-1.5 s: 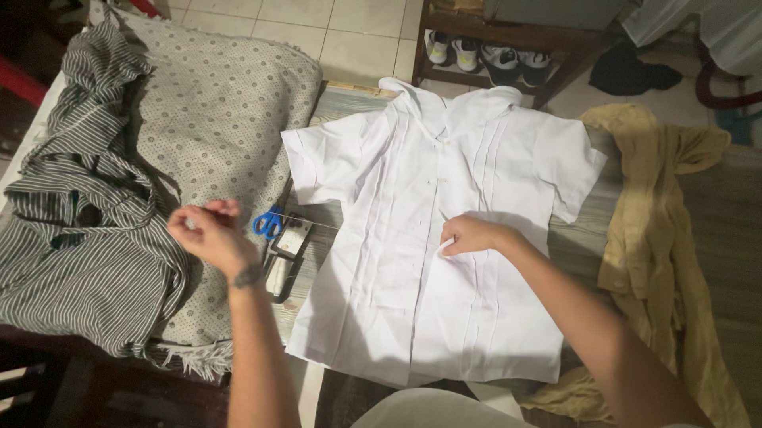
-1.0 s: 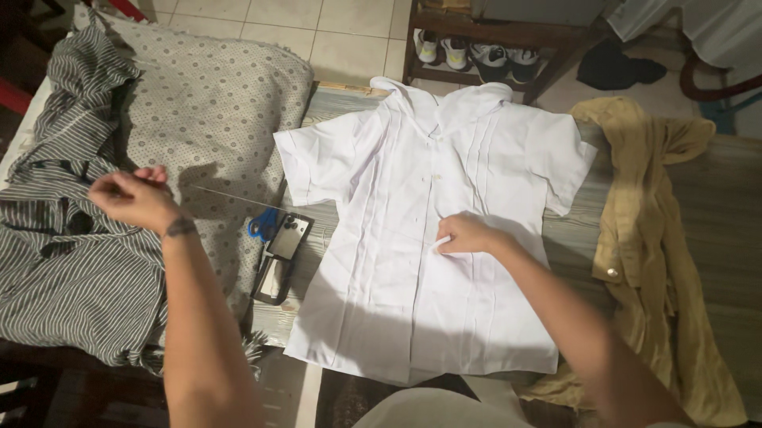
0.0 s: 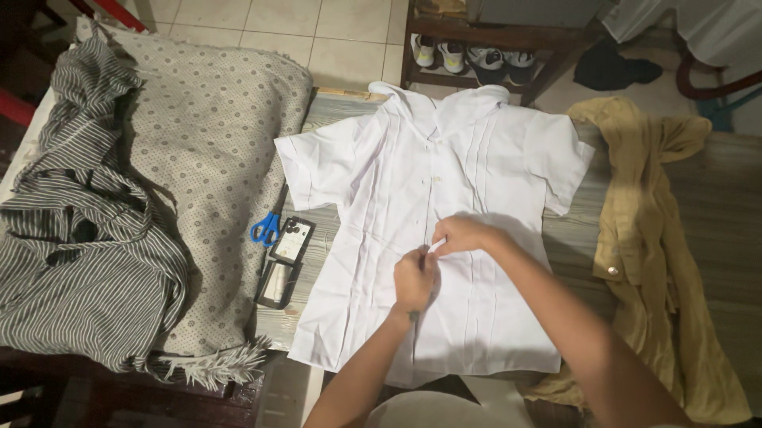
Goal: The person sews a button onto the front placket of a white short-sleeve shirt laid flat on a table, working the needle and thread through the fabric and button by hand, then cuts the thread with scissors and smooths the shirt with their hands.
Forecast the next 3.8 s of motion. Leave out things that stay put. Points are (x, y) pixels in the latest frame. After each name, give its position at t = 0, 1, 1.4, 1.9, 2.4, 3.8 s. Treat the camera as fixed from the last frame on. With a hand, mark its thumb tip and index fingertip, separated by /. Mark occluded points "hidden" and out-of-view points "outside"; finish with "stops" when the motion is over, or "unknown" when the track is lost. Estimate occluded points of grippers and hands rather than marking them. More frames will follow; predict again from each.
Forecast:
sewing needle with white thread: (426, 251) (420, 211) (426, 231) (428, 247) (430, 246) (421, 229)
left hand: (429, 254)/(427, 253) (414, 211)/(415, 211) (424, 235)/(422, 235) (430, 252)/(431, 253) (430, 253)/(431, 253) (423, 229)/(420, 235)
right hand: (435, 257)/(434, 244) (433, 244)/(431, 236) stops

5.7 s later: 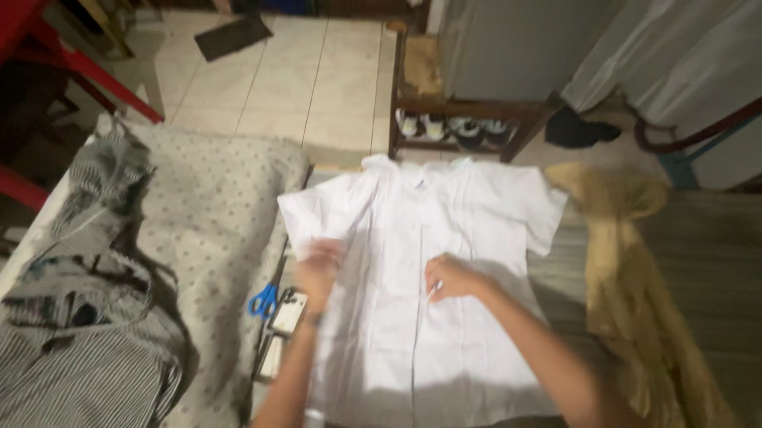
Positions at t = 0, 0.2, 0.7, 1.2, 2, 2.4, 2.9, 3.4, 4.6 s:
sewing needle with white thread: (333, 247) (410, 287) (421, 298) (425, 298) (427, 296) (431, 290) (236, 260) (162, 251) (429, 306)
left hand: (314, 247)/(323, 242) (404, 291)/(410, 286) (413, 303)/(418, 300) (413, 303)/(422, 300) (426, 298)/(425, 293) (426, 306)/(436, 300) (220, 258)/(234, 265) (146, 244)/(149, 249) (431, 310)/(435, 314)

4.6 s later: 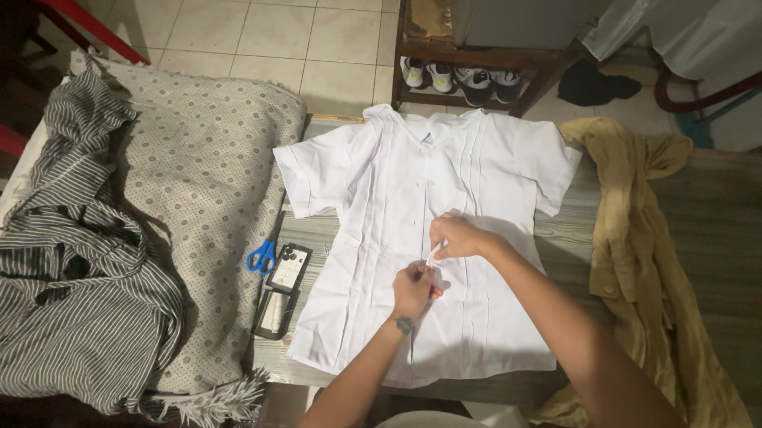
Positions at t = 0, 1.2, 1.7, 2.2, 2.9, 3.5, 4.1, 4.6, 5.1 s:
sewing needle with white thread: (429, 265) (421, 254) (405, 240) (423, 249) (316, 207) (163, 203) (426, 256) (427, 258) (425, 248)
left hand: (430, 269)/(434, 273) (418, 250)/(414, 261) (410, 240)/(410, 245) (429, 247)/(423, 262) (292, 184)/(313, 195) (157, 185)/(152, 191) (414, 257)/(419, 254) (414, 261)/(421, 258) (422, 255)/(423, 246)

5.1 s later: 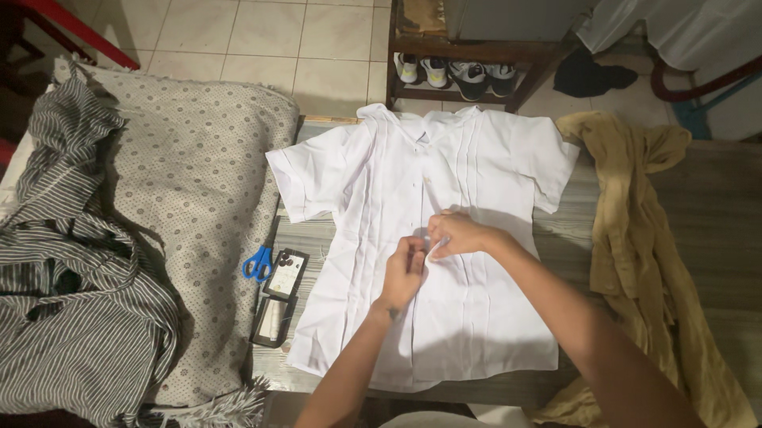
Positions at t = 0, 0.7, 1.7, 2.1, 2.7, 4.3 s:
sewing needle with white thread: (424, 247) (263, 213) (422, 264) (422, 265) (414, 246) (378, 235)
left hand: (421, 255)/(421, 246) (263, 206)/(271, 211) (431, 271)/(436, 279) (431, 271)/(435, 277) (414, 244)/(410, 256) (368, 239)/(375, 230)

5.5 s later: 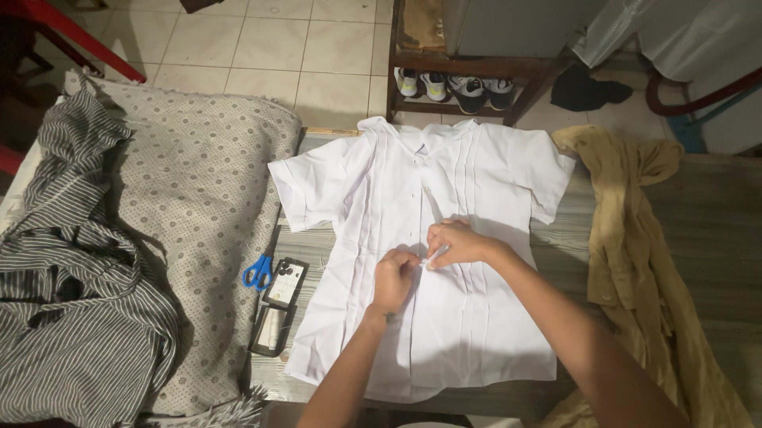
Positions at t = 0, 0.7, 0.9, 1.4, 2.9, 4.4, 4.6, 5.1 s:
left hand: (409, 265)/(416, 260) (411, 264)/(417, 261) (414, 265)/(417, 264) (414, 264)/(419, 261) (415, 265)/(422, 265) (421, 265)/(426, 266) (422, 265)/(426, 265) (427, 264)/(430, 258)

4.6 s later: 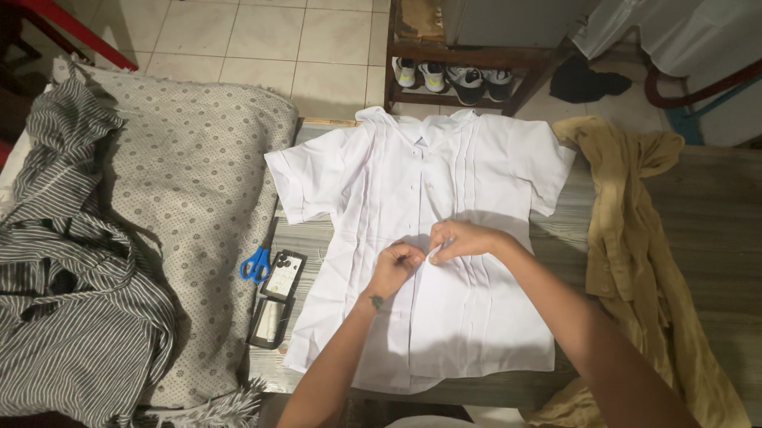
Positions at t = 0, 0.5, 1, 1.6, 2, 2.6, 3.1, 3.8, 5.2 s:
sewing needle with white thread: (424, 258) (426, 253) (414, 247) (115, 251) (425, 258) (428, 257) (424, 253) (425, 254) (429, 257)
left hand: (420, 257)/(424, 258) (425, 257)/(428, 251) (404, 250)/(404, 252) (108, 248)/(115, 248) (418, 267)/(422, 263) (421, 263)/(424, 257) (421, 257)/(421, 256) (426, 265)/(426, 257) (429, 262)/(428, 261)

